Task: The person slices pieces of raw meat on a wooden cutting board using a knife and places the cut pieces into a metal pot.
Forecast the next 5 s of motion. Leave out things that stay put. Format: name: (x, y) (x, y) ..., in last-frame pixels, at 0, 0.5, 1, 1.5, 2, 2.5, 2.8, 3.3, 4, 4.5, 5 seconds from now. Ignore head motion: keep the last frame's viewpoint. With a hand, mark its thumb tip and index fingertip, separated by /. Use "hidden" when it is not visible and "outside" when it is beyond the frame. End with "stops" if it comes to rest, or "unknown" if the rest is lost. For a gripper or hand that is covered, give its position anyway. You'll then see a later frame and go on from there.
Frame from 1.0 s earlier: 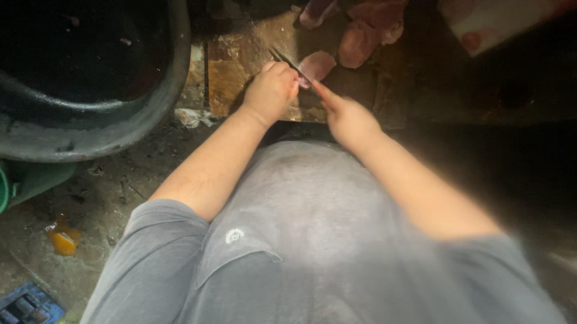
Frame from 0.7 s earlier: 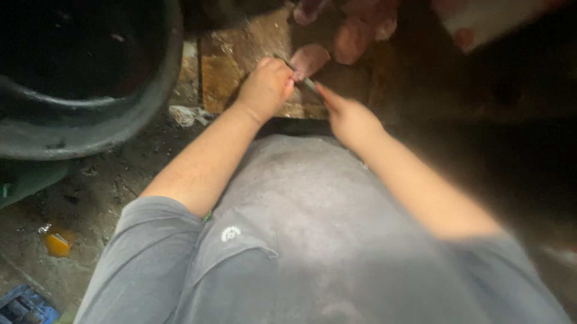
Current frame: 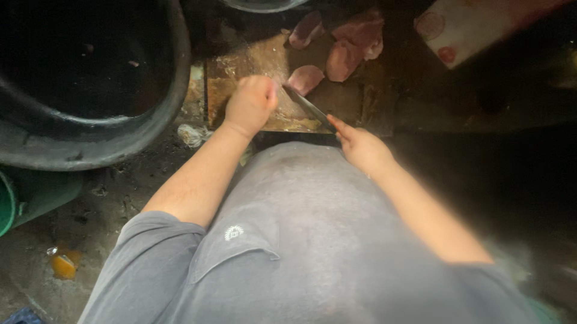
kitchen knife with blue handle: (312, 109) (305, 100) (295, 103) (318, 129) (350, 124) (354, 121) (352, 123) (353, 125) (349, 127) (355, 127) (340, 100)
rounded pink meat chunk: (306, 79) (306, 79) (306, 79) (306, 79) (306, 79) (306, 79) (291, 76) (236, 41) stops
small pink meat slice: (272, 92) (275, 94) (273, 94) (279, 97) (258, 91) hidden hidden hidden hidden hidden hidden
oblong meat piece with fatty edge: (306, 30) (306, 30) (306, 30) (306, 30) (306, 30) (306, 30) (306, 30) (299, 22) (304, 34) (275, 69) (285, 84)
left hand: (274, 92)/(270, 93) (274, 100)/(270, 97) (275, 96)/(274, 98) (269, 96)/(266, 84) (255, 93)/(259, 86) (276, 10)/(273, 3) (284, 94)/(293, 83) (281, 34)/(281, 20) (287, 45)/(287, 26) (274, 80)/(275, 72) (272, 93)/(277, 84)
right hand: (339, 138)/(330, 116) (333, 132)/(324, 110) (316, 121)/(307, 104) (347, 153)/(337, 133) (367, 153)/(362, 131) (371, 154)/(371, 133) (367, 154)/(369, 132) (368, 158)/(370, 136) (366, 156)/(367, 135) (364, 153)/(370, 138) (353, 130)/(355, 105)

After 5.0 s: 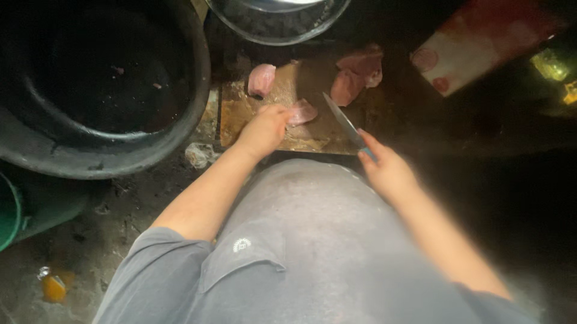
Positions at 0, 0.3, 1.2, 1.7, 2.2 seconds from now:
kitchen knife with blue handle: (348, 127) (317, 118) (284, 104) (324, 126) (322, 130)
oblong meat piece with fatty edge: (300, 112) (296, 94) (295, 93) (299, 98) (304, 96)
left hand: (284, 118)/(288, 110) (285, 113)/(283, 110) (284, 113)/(282, 110) (291, 116)/(292, 105) (296, 116)/(293, 114)
right hand: (359, 155)/(362, 132) (338, 147)/(330, 124) (306, 126)/(296, 104) (343, 153)/(337, 129) (340, 154)/(334, 129)

